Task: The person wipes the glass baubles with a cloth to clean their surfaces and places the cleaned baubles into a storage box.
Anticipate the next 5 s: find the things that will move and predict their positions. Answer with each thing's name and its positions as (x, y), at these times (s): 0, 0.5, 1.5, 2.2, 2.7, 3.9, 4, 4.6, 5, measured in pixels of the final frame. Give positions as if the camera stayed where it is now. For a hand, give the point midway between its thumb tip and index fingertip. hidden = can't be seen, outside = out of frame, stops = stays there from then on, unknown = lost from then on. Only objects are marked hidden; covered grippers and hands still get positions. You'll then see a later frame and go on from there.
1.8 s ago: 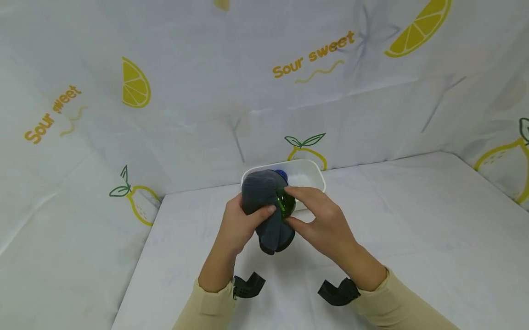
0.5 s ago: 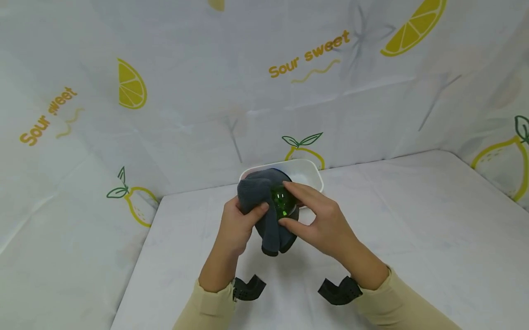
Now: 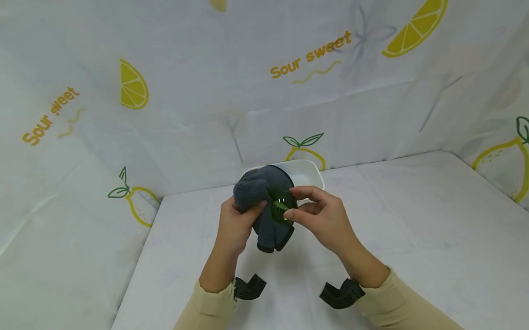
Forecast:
green glass bauble: (283, 205) (285, 201) (287, 201) (286, 204) (288, 208) (291, 200) (293, 198) (296, 203) (296, 205)
dark gray cleaning cloth: (264, 205) (266, 209) (268, 209) (268, 212) (269, 213) (270, 209) (271, 209) (274, 213) (275, 215)
left hand: (271, 197) (278, 198) (279, 204) (278, 202) (281, 208) (276, 198) (273, 198) (277, 201) (279, 205)

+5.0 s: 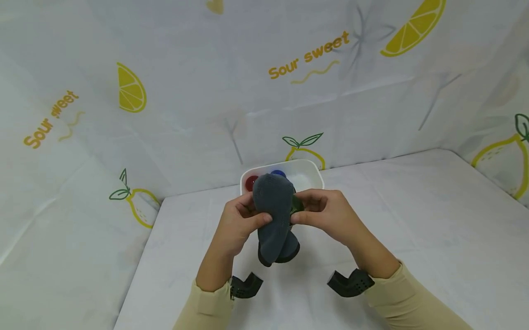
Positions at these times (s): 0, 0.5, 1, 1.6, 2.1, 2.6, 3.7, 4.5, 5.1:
green glass bauble: (296, 205) (291, 205) (289, 206) (294, 206) (291, 209) (290, 210) (288, 208) stops
dark gray cleaning cloth: (274, 215) (270, 210) (267, 212) (271, 212) (269, 211) (269, 212) (265, 216) (265, 217) (264, 212)

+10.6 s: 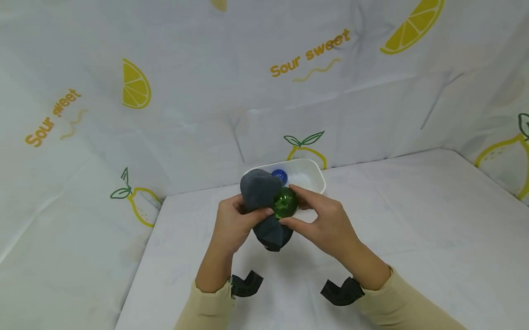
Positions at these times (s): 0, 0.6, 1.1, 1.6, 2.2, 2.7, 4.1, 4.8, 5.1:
green glass bauble: (285, 203) (285, 209) (285, 203) (281, 205) (289, 210) (281, 207) (277, 214) (302, 174) (304, 174)
dark gray cleaning cloth: (264, 206) (265, 207) (265, 204) (262, 209) (269, 209) (262, 210) (259, 210) (223, 191) (222, 191)
left hand: (275, 205) (277, 207) (276, 205) (271, 204) (280, 210) (272, 202) (268, 201) (233, 188) (226, 195)
right hand: (293, 207) (291, 211) (291, 204) (292, 203) (296, 198) (292, 209) (284, 216) (308, 173) (306, 173)

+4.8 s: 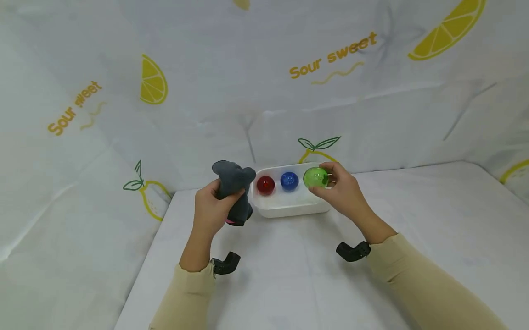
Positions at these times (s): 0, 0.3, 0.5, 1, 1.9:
dark gray cleaning cloth: (235, 191) (233, 190) (231, 198) stops
left hand: (245, 189) (237, 194) (234, 201) stops

